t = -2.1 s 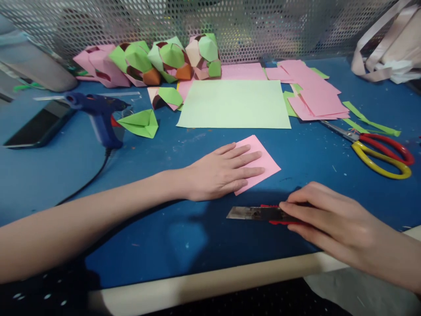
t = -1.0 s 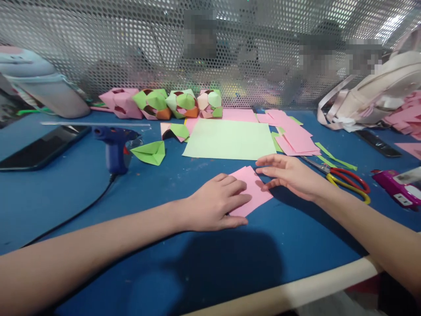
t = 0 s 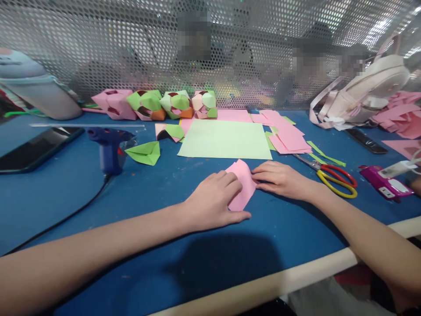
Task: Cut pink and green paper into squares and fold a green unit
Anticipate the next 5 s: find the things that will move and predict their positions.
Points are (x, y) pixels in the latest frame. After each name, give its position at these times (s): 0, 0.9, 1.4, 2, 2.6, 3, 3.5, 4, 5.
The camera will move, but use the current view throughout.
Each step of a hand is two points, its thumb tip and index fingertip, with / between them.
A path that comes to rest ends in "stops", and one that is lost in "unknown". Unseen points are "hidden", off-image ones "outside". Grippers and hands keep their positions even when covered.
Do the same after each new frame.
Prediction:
pink paper squares: (241, 184) (237, 188) (240, 186) (243, 184) (251, 171) (291, 128) (294, 136) stops
left hand: (248, 213)/(236, 197) (240, 199)/(237, 157) (231, 198)/(241, 161) (232, 193)/(241, 164) (232, 179)/(232, 154) (235, 178)/(238, 162) (235, 181)/(243, 173) (235, 184)/(244, 184) (186, 160)/(201, 152)
right hand: (258, 187)/(250, 182) (249, 172)/(240, 168) (249, 206)/(245, 180) (247, 203)/(242, 173) (263, 173)/(257, 152) (304, 136)/(300, 123) (304, 138)/(309, 128) (264, 155)/(265, 160) (261, 159)/(267, 160)

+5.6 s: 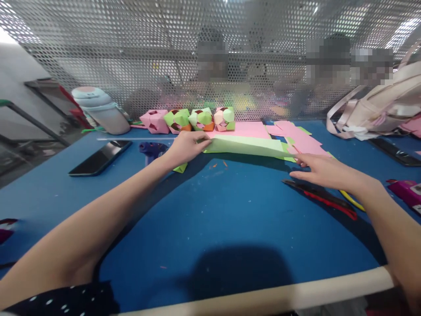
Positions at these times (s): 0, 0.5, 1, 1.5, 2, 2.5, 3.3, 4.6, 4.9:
red utility knife: (324, 197) (334, 192) (330, 181) (327, 171) stops
light green paper sheet: (249, 146) (254, 139) (279, 159) (290, 208) (297, 207) (300, 225) (290, 205) (288, 205) (287, 202)
left hand: (211, 141)/(210, 145) (215, 144)/(213, 146) (225, 179)/(227, 180) (229, 179)/(231, 184) (234, 190)/(242, 193) (231, 183)/(237, 175) (224, 176)/(229, 172) (222, 177)/(223, 176) (224, 176)/(223, 175)
right hand: (292, 173)/(294, 163) (308, 177)/(306, 177) (309, 147)/(303, 156) (284, 163)/(282, 159) (288, 157)/(289, 156) (281, 176)/(274, 175) (285, 188)/(273, 189) (286, 220)/(276, 220) (286, 218)/(279, 218)

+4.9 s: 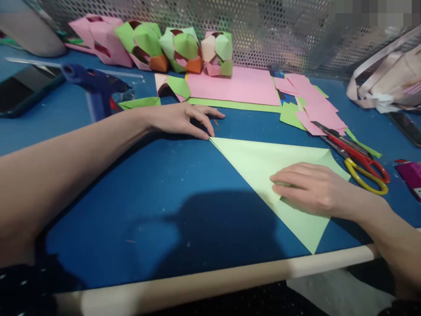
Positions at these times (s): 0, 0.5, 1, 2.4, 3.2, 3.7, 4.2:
light green paper sheet: (289, 176) (288, 176) (287, 178) (294, 178) (296, 177) (292, 175) (298, 178)
left hand: (212, 137)/(211, 136) (208, 139)/(210, 136) (210, 138)/(210, 135) (220, 123)/(225, 111) (274, 166)/(285, 149) (250, 152)/(255, 134) (223, 140)/(228, 138)
right hand: (285, 193)/(277, 192) (285, 193)/(279, 195) (284, 195)/(280, 196) (288, 201)/(281, 201) (291, 201)/(276, 200) unknown

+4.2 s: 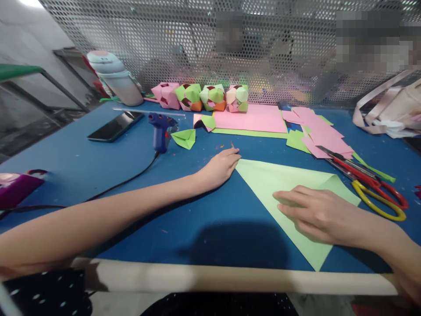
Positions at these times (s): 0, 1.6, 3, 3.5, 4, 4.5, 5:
light green paper sheet: (301, 195) (300, 194) (299, 194) (295, 194) (305, 205) (297, 199) (298, 203)
left hand: (237, 160)/(242, 159) (257, 183)/(251, 181) (269, 202)/(255, 194) (277, 211)/(260, 190) (276, 209)/(263, 178) (279, 211)/(260, 188) (278, 211)/(260, 187)

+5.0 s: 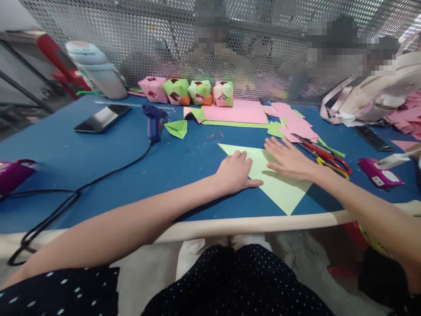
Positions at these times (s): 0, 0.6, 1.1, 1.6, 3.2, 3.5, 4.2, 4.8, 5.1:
light green paper sheet: (276, 176) (279, 176) (275, 174) (278, 158) (234, 160) (224, 154) (221, 152) stops
left hand: (261, 182)/(247, 167) (251, 176)/(237, 153) (234, 159)/(225, 144) (268, 135)/(275, 125) (195, 181)/(203, 180) (192, 159)/(188, 167) (190, 160)/(185, 159) stops
right hand: (267, 167)/(264, 146) (254, 173)/(250, 152) (285, 164)/(286, 149) (288, 125)/(275, 110) (260, 176)/(253, 176) (255, 158)/(255, 162) (251, 155)/(256, 158) (251, 159)/(255, 160) (251, 159)/(252, 155)

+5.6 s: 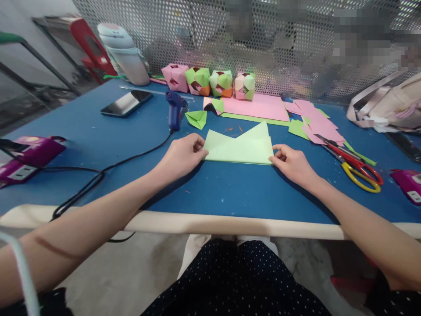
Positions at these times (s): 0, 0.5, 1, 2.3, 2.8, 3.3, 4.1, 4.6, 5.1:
left hand: (207, 152)/(203, 150) (206, 152)/(206, 149) (205, 153)/(206, 149) (206, 151)/(210, 143) (214, 157)/(241, 161) (192, 158)/(222, 162) (225, 175)/(233, 173) (204, 176)/(205, 179) (221, 146)/(221, 137)
right hand: (272, 158)/(270, 152) (272, 158)/(270, 150) (272, 158)/(269, 149) (271, 158)/(265, 141) (264, 159)/(241, 159) (284, 162)/(261, 162) (241, 173)/(230, 166) (265, 181)/(252, 170) (308, 166)/(298, 156)

